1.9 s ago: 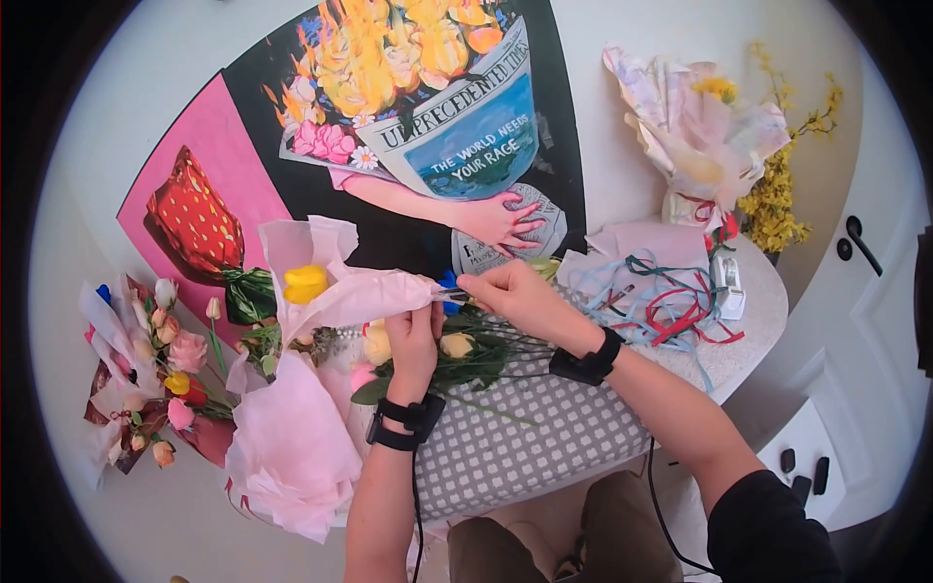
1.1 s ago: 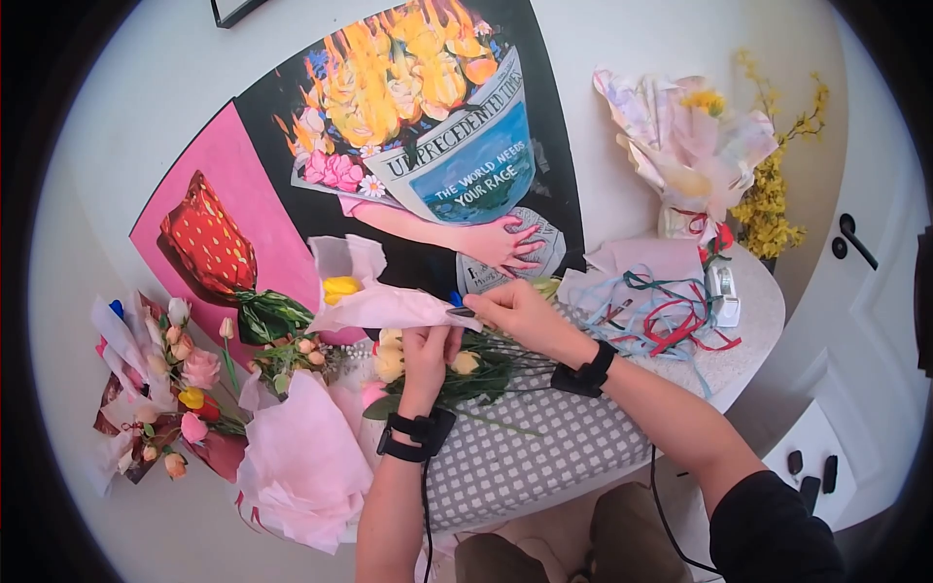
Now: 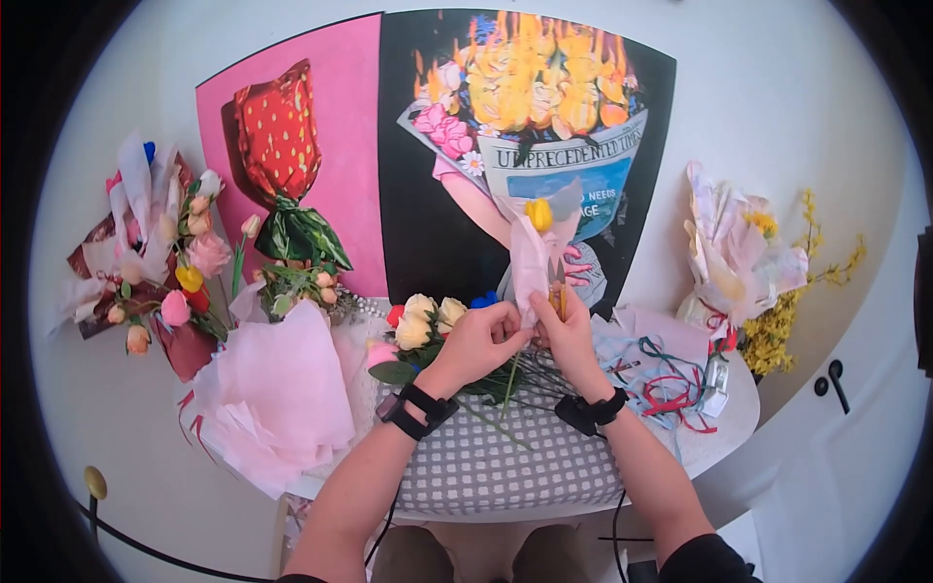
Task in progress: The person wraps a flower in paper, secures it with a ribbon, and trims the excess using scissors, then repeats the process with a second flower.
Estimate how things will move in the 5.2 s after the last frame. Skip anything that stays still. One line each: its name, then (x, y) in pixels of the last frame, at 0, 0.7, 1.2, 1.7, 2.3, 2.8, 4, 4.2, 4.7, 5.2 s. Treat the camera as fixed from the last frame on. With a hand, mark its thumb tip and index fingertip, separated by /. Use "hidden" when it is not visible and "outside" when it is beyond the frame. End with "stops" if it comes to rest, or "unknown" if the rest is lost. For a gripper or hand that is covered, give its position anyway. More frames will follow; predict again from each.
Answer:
yellow tulip: (539, 214) (538, 211) (544, 204) (540, 205) (536, 207) (541, 212) (558, 227) (561, 231) (570, 216) (613, 207)
pale pink wrapping paper sheet: (531, 259) (529, 253) (538, 251) (509, 241) (528, 251) (517, 245) (483, 233) (497, 224) (502, 223) (491, 224)
orange thread snips: (557, 294) (558, 291) (560, 293) (555, 290) (553, 301) (560, 295) (561, 294) (560, 299) (577, 299) (603, 291)
left hand: (526, 333)/(513, 333) (526, 329)/(512, 333) (512, 322)/(511, 327) (515, 314)/(510, 319) (497, 300)/(503, 302) (466, 288)/(471, 301) (470, 284)/(476, 272) (482, 290)/(490, 276) stops
right hand: (536, 292)/(538, 294) (534, 294)/(540, 293) (549, 289)/(547, 296) (536, 293)/(539, 294) (544, 293)/(549, 306) (537, 297)/(543, 305) (559, 280)/(557, 297) (536, 295)/(541, 304) (561, 286)/(564, 309) (590, 278)/(585, 298)

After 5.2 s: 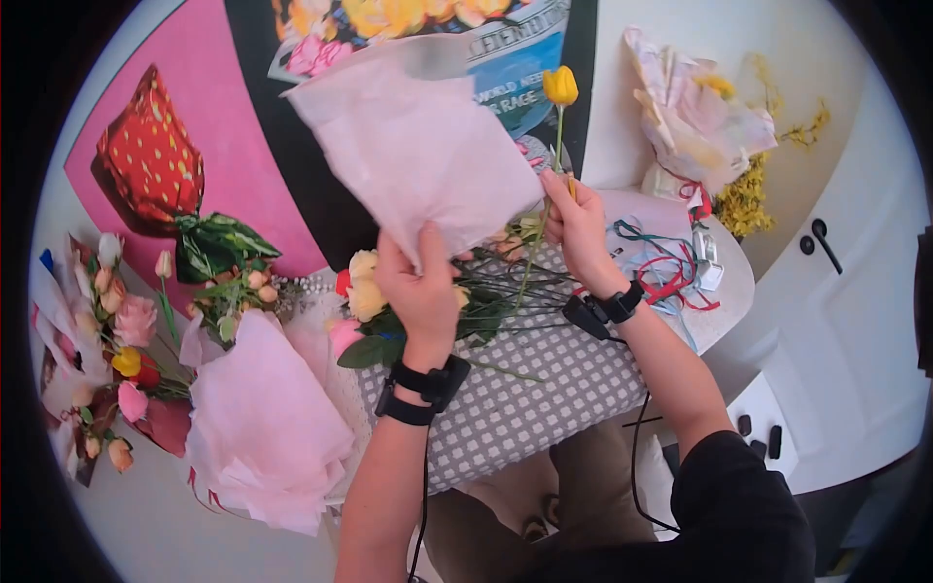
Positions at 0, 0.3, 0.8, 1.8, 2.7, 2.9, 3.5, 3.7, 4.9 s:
yellow tulip: (560, 86) (622, 28) (460, 233) (457, 268) (394, 264) (399, 262) stops
pale pink wrapping paper sheet: (413, 146) (359, 111) (259, 359) (260, 401) stops
orange thread snips: (570, 185) (614, 150) (556, 253) hidden (482, 291) (482, 290) hidden hidden (612, 316)
left hand: (429, 221)/(427, 213) (359, 192)/(359, 184) (240, 412)/(236, 403) (329, 421)/(287, 401) (336, 432)/(290, 406) (336, 433)/(291, 405) (330, 434)/(290, 403) (331, 432)/(291, 402) (329, 430)/(287, 410)
right hand: (551, 175)/(550, 199) (590, 128)/(577, 158) (552, 278)/(566, 258) (544, 310)/(552, 307) (489, 297)/(492, 294) (490, 295)/(493, 291) (495, 292)/(496, 293) (498, 292)/(497, 293) (599, 325)/(613, 325)

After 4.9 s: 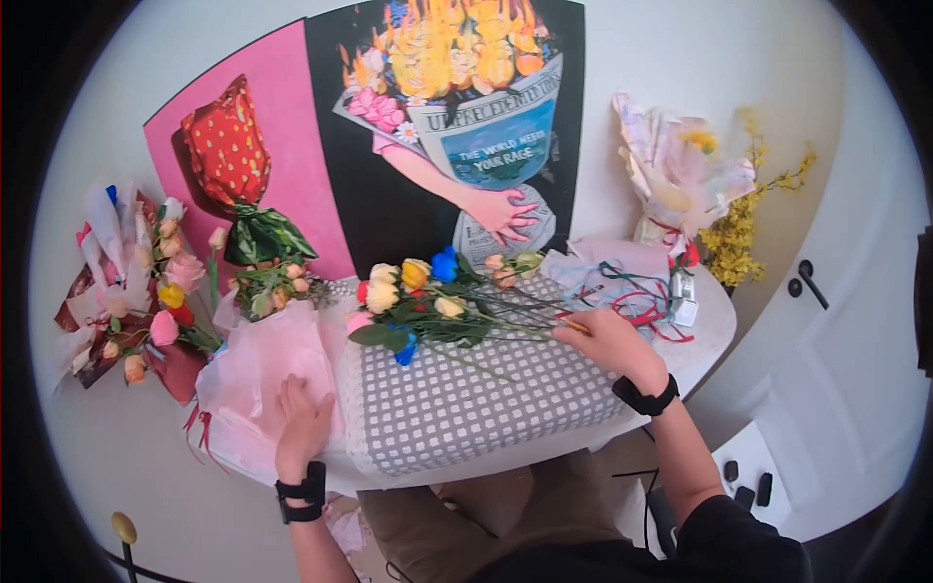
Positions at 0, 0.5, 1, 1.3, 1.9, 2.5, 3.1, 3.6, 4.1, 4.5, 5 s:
orange thread snips: (574, 325) hidden hidden hidden (748, 90) (576, 166) (520, 194) (521, 284) (521, 355) (508, 351) (508, 351)
sunflower wrapped in pink paper: (691, 163) (691, 163) (692, 161) (692, 153) (712, 73) (490, 183) (453, 211) (345, 201) (362, 205) (372, 209) (383, 210)
dark brown ribbon: hidden hidden hidden hidden (673, 125) (485, 300) (455, 303) (427, 249) (434, 268) (442, 275) (443, 281)
left hand: (328, 397)/(296, 376) (323, 410)/(302, 384) (334, 423)/(318, 399) (333, 423)/(318, 400) (328, 420)/(308, 391) (311, 388)/(288, 365) (467, 265)/(457, 271) (405, 221)/(403, 221) (416, 232)/(412, 235) (425, 239)/(424, 245) (427, 243)/(421, 236)
right hand: (560, 330)/(577, 335) (692, 191)/(691, 212) (695, 157)/(712, 162) (699, 151)/(707, 151) (733, 78)/(744, 96) (529, 174)/(566, 188) (481, 200)/(505, 204) (484, 276)/(503, 298) (500, 363)/(522, 355) (481, 314)/(496, 314) (457, 286)/(464, 284)

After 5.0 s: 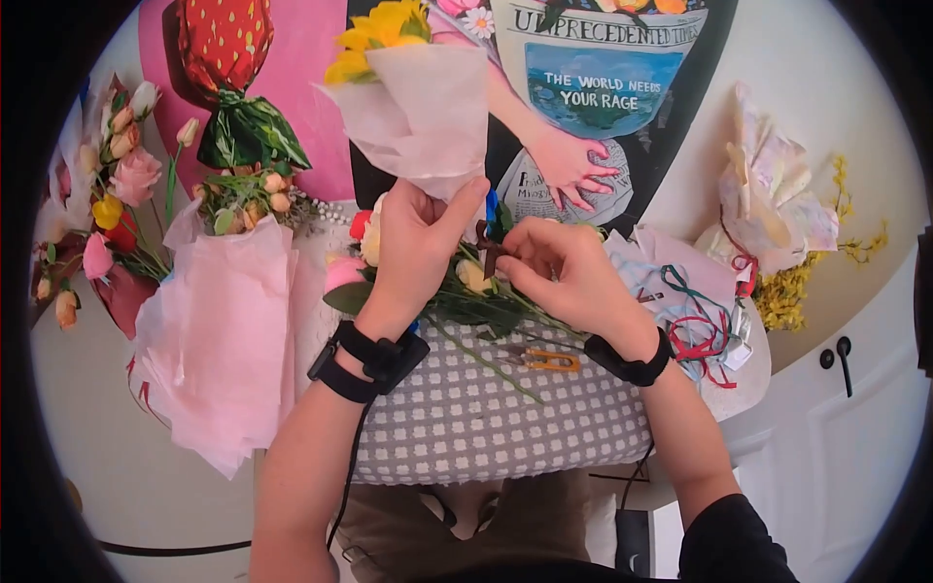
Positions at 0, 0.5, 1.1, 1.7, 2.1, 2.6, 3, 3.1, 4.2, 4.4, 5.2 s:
sunflower wrapped in pink paper: (417, 117) (422, 124) (426, 120) (376, 126) (385, 121) (368, 123) (390, 121) (402, 119) (408, 121) (387, 120) (435, 124)
dark brown ribbon: (488, 251) (480, 252) (479, 252) (480, 224) (476, 237) (498, 214) (484, 244) (484, 245) (485, 270) (479, 274) (489, 276)
left hand: (480, 184)/(469, 171) (473, 185)/(457, 168) (463, 189)/(448, 180) (443, 170)/(438, 169) (454, 174)/(448, 165) (424, 172)/(415, 166) (456, 173)/(448, 164) (463, 177)/(455, 164) (463, 185)/(471, 199) (451, 179)/(459, 190) (481, 200)/(487, 202)
right hand: (508, 263)/(518, 260) (504, 271)/(511, 238) (514, 243)/(516, 241) (535, 218)/(544, 212) (493, 251)/(492, 234) (580, 208)/(578, 201) (556, 211)/(548, 194) (511, 247)/(498, 232) (554, 268)/(551, 284) (542, 253)/(533, 255) (538, 233)/(531, 209)

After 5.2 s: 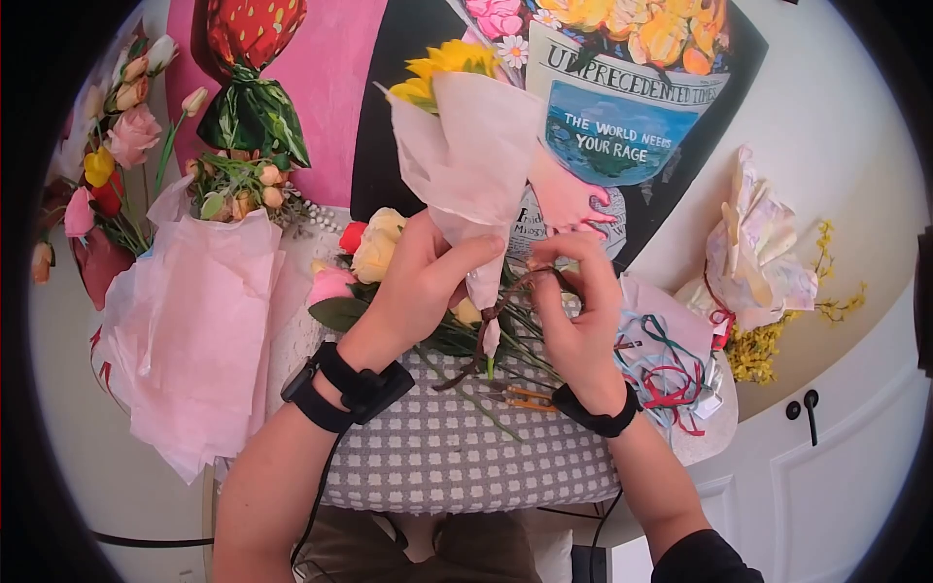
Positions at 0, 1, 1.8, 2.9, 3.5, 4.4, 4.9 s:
sunflower wrapped in pink paper: (464, 149) (466, 152) (421, 140) (404, 140) (394, 146) (408, 136) (394, 160)
dark brown ribbon: (490, 312) (485, 319) (478, 299) (479, 282) (493, 275) (496, 283) (510, 265)
left hand: (498, 235)/(501, 238) (497, 237)/(497, 231) (475, 213)/(470, 199) (477, 213)/(471, 208) (481, 205)/(479, 212) (481, 210)/(468, 202) (487, 210)/(477, 222)
right hand: (544, 275)/(542, 250) (504, 316)/(511, 303) (497, 296)/(503, 279) (501, 292)/(505, 272) (515, 289)/(518, 264) (499, 318)/(529, 306) (512, 302)/(539, 297)

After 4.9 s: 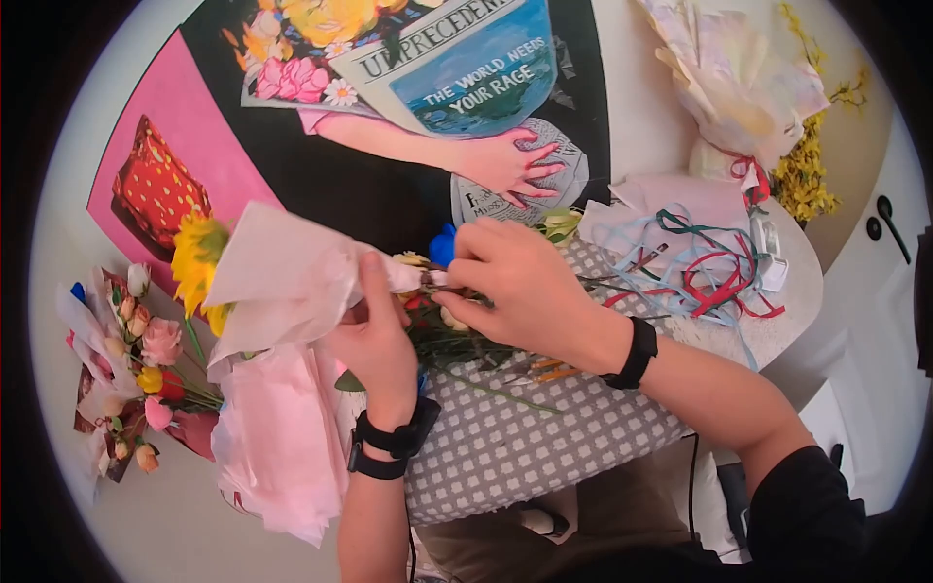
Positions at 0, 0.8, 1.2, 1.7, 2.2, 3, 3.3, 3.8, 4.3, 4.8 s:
sunflower wrapped in pink paper: (280, 280) (286, 278) (273, 289) (284, 275) (274, 265) (286, 254) (278, 265) (246, 311) (291, 249) (305, 219)
dark brown ribbon: (427, 280) (429, 270) (417, 268) (475, 289) (421, 282) (429, 294) (432, 285) (522, 227) (625, 389) (627, 232)
left hand: (372, 256)/(377, 266) (358, 252)/(370, 267) (355, 254)/(372, 275) (349, 269)/(368, 283) (358, 255)/(358, 262) (372, 258)/(365, 256) (366, 252)/(375, 268) (276, 281)/(302, 304) (368, 254)/(388, 265) (373, 258)/(371, 248)
right hand: (452, 307)/(471, 290) (464, 274)/(454, 250) (453, 285)/(454, 270) (460, 237)/(448, 249) (446, 296)/(448, 286) (441, 304)/(445, 300) (453, 260)/(449, 265) (561, 170)/(542, 189) (475, 222)/(482, 241) (585, 89)/(594, 92)

